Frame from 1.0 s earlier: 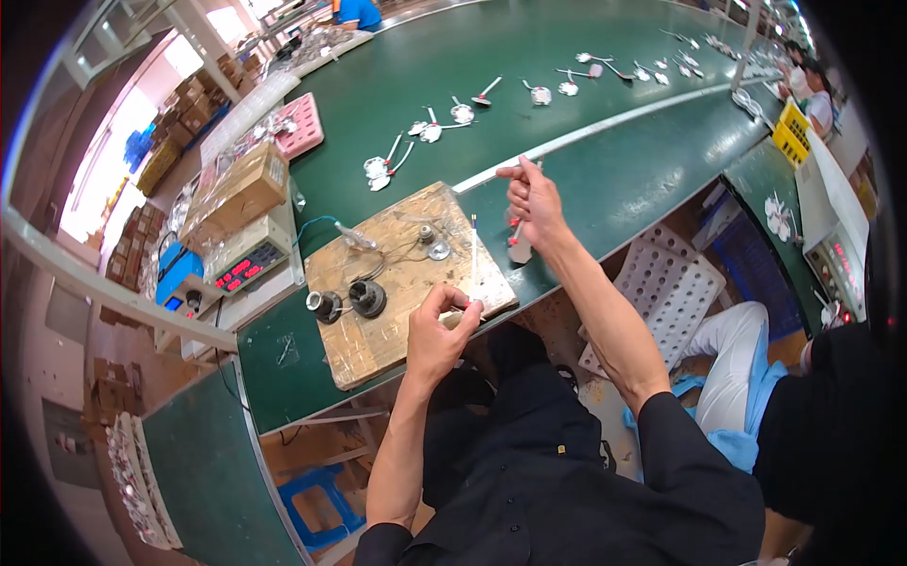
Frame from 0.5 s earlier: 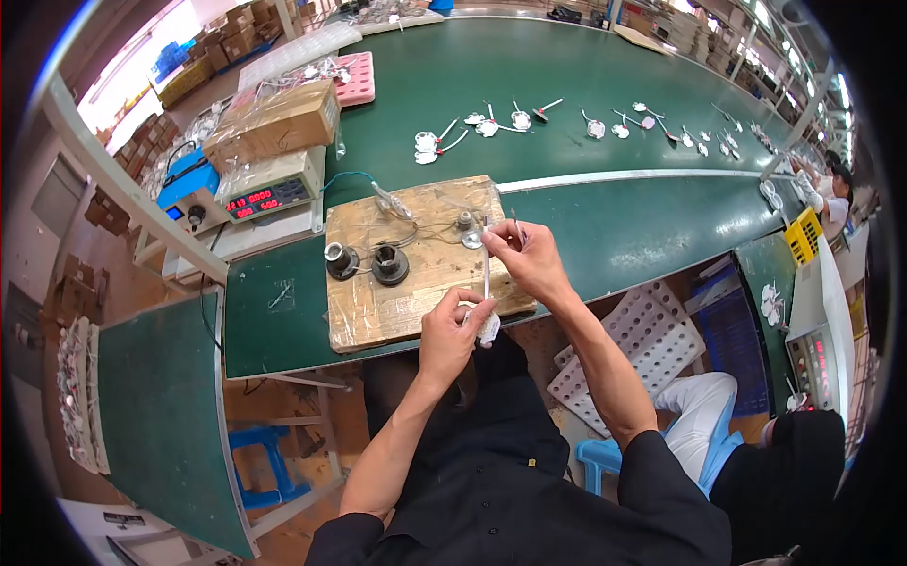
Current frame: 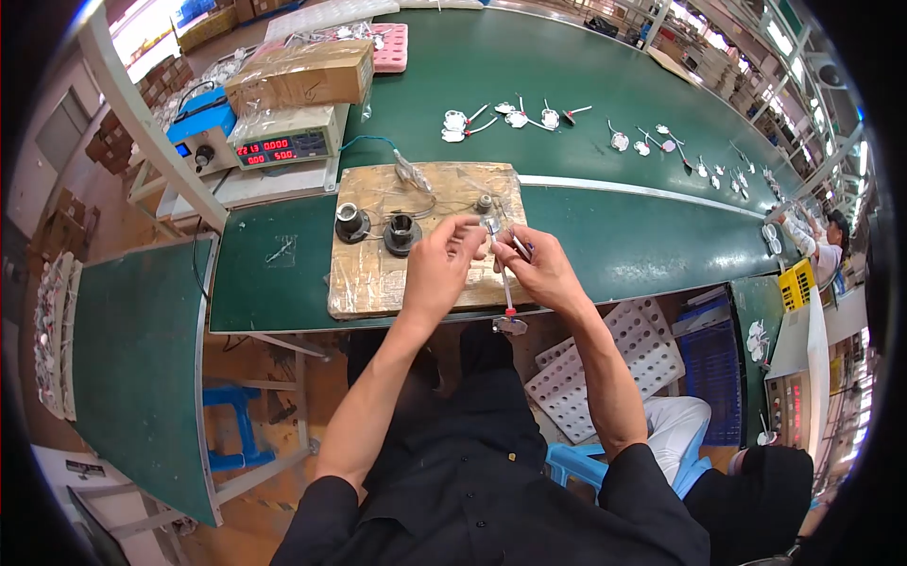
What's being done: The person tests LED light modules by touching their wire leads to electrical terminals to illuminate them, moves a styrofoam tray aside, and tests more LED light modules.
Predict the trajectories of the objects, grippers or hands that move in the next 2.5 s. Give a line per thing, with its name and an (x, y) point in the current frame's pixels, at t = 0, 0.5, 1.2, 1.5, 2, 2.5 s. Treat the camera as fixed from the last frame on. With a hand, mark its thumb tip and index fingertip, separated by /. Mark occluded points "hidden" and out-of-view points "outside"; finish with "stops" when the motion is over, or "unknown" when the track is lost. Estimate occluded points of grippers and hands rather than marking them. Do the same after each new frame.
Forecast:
round white LED module with wire lead and red collar: (510, 324) (505, 326) (496, 272) (496, 273) (494, 265) (479, 252)
second round LED module with white wire lead: (522, 249) (527, 245) (547, 215) (532, 216) (514, 214) hidden
left hand: (484, 231)/(479, 225) (480, 241)/(486, 248) (480, 292)/(469, 262) (477, 288)/(473, 266) (473, 271)/(477, 263) (466, 282)/(464, 270)
right hand: (496, 246)/(503, 254) (496, 239)/(496, 251) (525, 205)/(524, 214) (516, 211)/(522, 218) (502, 223)/(511, 226) (513, 217)/(514, 218)

